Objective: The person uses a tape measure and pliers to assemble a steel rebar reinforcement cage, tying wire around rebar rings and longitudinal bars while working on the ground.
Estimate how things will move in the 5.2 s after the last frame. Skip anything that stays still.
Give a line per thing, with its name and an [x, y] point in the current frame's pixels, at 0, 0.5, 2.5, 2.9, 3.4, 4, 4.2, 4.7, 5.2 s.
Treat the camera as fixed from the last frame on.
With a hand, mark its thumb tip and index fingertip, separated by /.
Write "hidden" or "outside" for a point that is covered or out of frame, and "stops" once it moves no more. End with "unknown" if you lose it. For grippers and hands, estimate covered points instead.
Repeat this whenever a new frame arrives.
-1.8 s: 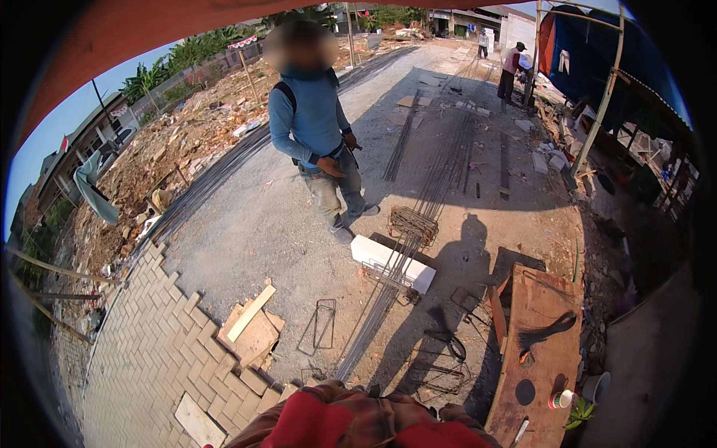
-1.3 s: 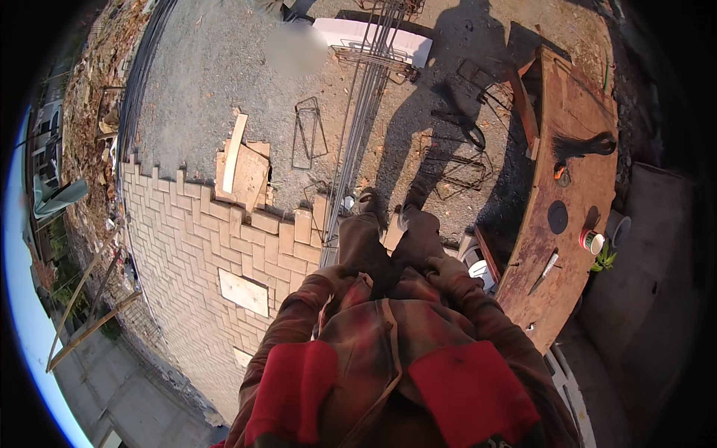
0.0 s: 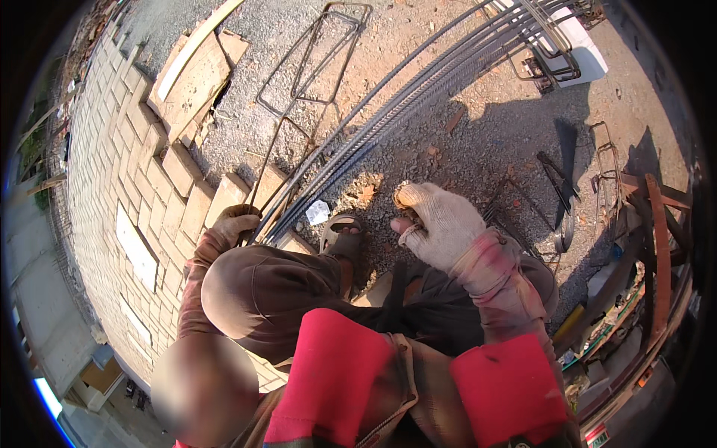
rectangular rebar ring: [280, 170] [310, 134] [352, 121] [352, 121] [352, 121] [339, 99] [345, 103] [336, 102] [355, 88]
rectangular rebar ring: [278, 174] [303, 136] [329, 126] [329, 126] [329, 126] [314, 108] [324, 111] [312, 109] [313, 103]
long steel rebar rod: [358, 106] [358, 106] [350, 38] [340, 57] [318, 26] [220, 99] stops
left hand: [256, 220]/[259, 215] [315, 207]/[322, 199] [239, 166]/[241, 167] [248, 155]/[246, 153] [252, 138]/[244, 129] [307, 202]/[305, 183] [313, 212]/[312, 191] [344, 104]/[347, 108] [344, 94]/[346, 100]
right hand: [404, 222]/[409, 203] [305, 166]/[300, 171] [400, 121]/[411, 117] [415, 110]/[418, 112] [412, 102]/[412, 106] [387, 147]/[392, 142] [402, 148]/[403, 137] [390, 157]/[396, 143] [411, 151]/[423, 137]

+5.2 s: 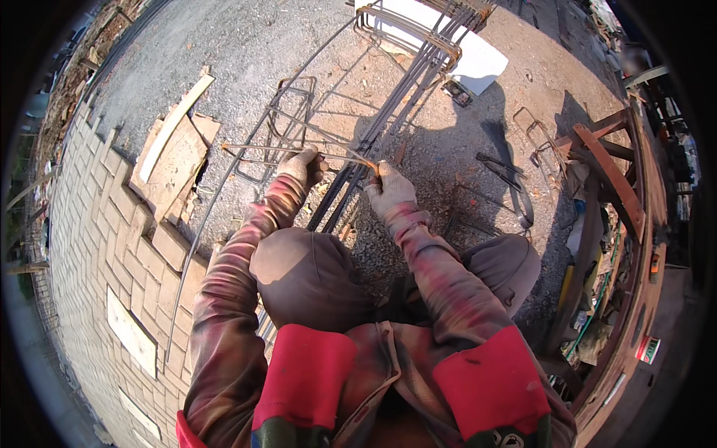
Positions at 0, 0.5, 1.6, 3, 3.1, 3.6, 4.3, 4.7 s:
rectangular rebar ring: [322, 139] [316, 138] [324, 123] stops
rectangular rebar ring: [294, 153] [286, 175] [261, 200] stops
long steel rebar rod: hidden hidden [321, 80] [362, 76] [361, 74] [354, 74] [331, 80] [334, 74]
left hand: [314, 146]/[315, 152] [298, 167]/[304, 172] [267, 214]/[262, 221] [283, 186]/[279, 189] [284, 185]/[280, 188] [281, 184]/[276, 188] [242, 227]/[238, 232] [247, 215]/[244, 220]
right hand: [375, 181]/[381, 168] [370, 177]/[373, 166] [399, 103]/[403, 98] [473, 248]/[473, 255] [477, 253]/[477, 259] [497, 217]/[504, 216] [502, 180]/[503, 174] [489, 215]/[497, 208]

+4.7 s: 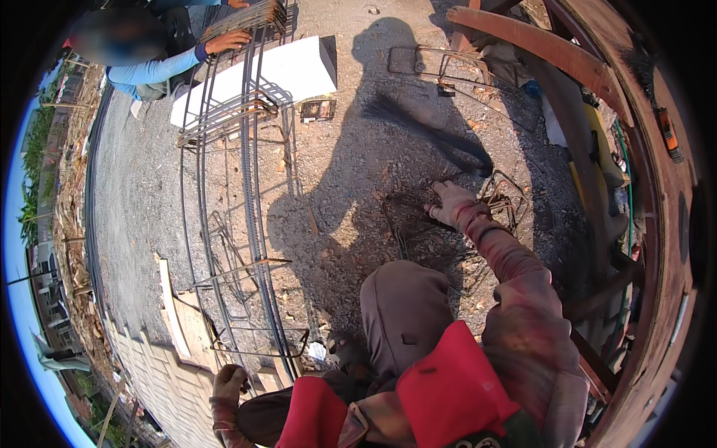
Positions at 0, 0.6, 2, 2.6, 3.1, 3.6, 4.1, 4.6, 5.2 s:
long steel rebar rod: [206, 230] [196, 245] [190, 317] stops
bundle of black tie wire: [437, 137] [413, 137] [270, 298] [275, 303] [277, 297] [266, 312] [269, 311] [277, 317] [288, 315]
left hand: [241, 371]/[243, 372] [235, 358]/[233, 353] [278, 348]/[240, 282] [287, 333]/[232, 261] [301, 314]/[234, 254] [288, 333]/[230, 263] [286, 331]/[226, 266] [301, 334]/[245, 267] [291, 301]/[267, 247]
right hand: [434, 202]/[441, 184] [445, 170]/[450, 161] [292, 324]/[264, 306] [316, 318]/[298, 300] [303, 316]/[309, 310] [299, 320]/[303, 323] [321, 309]/[312, 309] [317, 307]/[311, 287] [318, 293]/[312, 283]

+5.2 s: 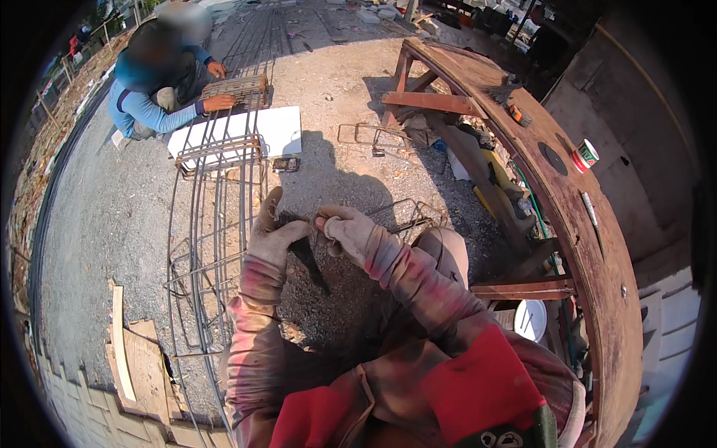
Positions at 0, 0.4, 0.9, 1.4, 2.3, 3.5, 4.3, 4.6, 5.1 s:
bundle of black tie wire: [298, 241] [305, 244] [305, 233] [315, 233] [326, 219] [338, 249] stops
thin strand of tie wire: hidden hidden [292, 190] [349, 91] [370, 95] [275, 211] [248, 166] [255, 163] [254, 265]
left hand: [303, 227]/[286, 194] [291, 208]/[290, 203] [294, 194]/[291, 195] [296, 203]/[292, 202] [292, 227]/[294, 229] [189, 160]/[186, 148] [258, 182]/[269, 179] [260, 178]/[274, 178] [161, 213]/[168, 218]
right hand: [322, 222]/[315, 222] [304, 213]/[299, 215] [292, 180]/[286, 184] outside [385, 65]/[383, 69] [393, 283]/[377, 281] [227, 138]/[216, 109] [241, 147]/[237, 133] [336, 291]/[318, 283]

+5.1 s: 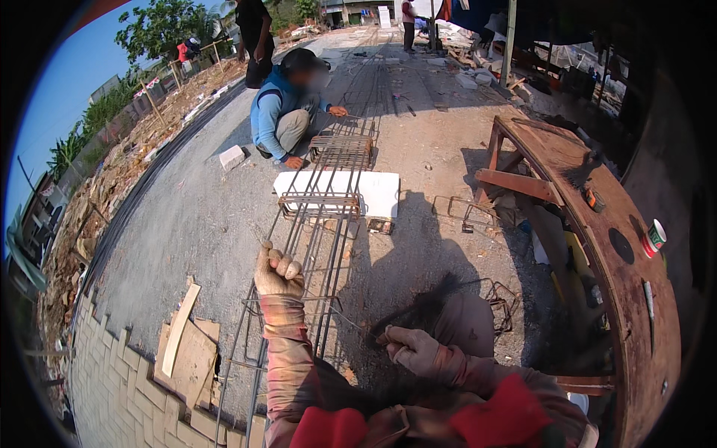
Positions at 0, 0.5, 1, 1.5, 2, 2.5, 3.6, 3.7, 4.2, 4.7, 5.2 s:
thin strand of tie wire: [334, 310] [344, 305] [316, 307] [316, 289] [343, 282] [330, 273] [308, 291] [310, 300] [311, 296] [282, 302] [323, 228]
left hand: [264, 244]/[270, 250] [262, 245]/[262, 239] [171, 256]/[177, 261] [160, 259]/[163, 259] [256, 249]/[247, 240] [205, 252]/[206, 250] [160, 296]/[158, 291] [160, 296]/[157, 291] [153, 312]/[145, 303] [122, 327]/[116, 319] [138, 290]/[128, 278]
right hand: [396, 350]/[383, 339] [419, 348]/[404, 347] [450, 341]/[438, 336] [458, 309]/[446, 307] [457, 305]/[446, 303] [461, 275]/[452, 272] [481, 252]/[476, 248] [477, 266]/[471, 263] [477, 275]/[462, 269] [453, 291]/[439, 288] [485, 178]/[485, 172]

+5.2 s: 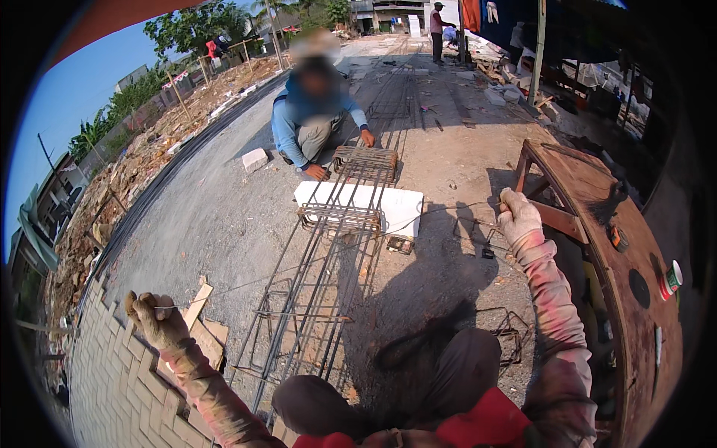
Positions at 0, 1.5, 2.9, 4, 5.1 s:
thin strand of tie wire: [330, 263] [318, 333] [333, 334] [340, 344] [352, 330]
left hand: [139, 305]/[130, 292] [214, 251]/[214, 249] [216, 274]/[211, 270] [195, 271]/[201, 269] [227, 252]/[239, 256]
right hand: [506, 210]/[506, 203] [442, 390]/[430, 376] [489, 366]/[480, 362] [499, 366]/[488, 363] [494, 364]/[485, 361]

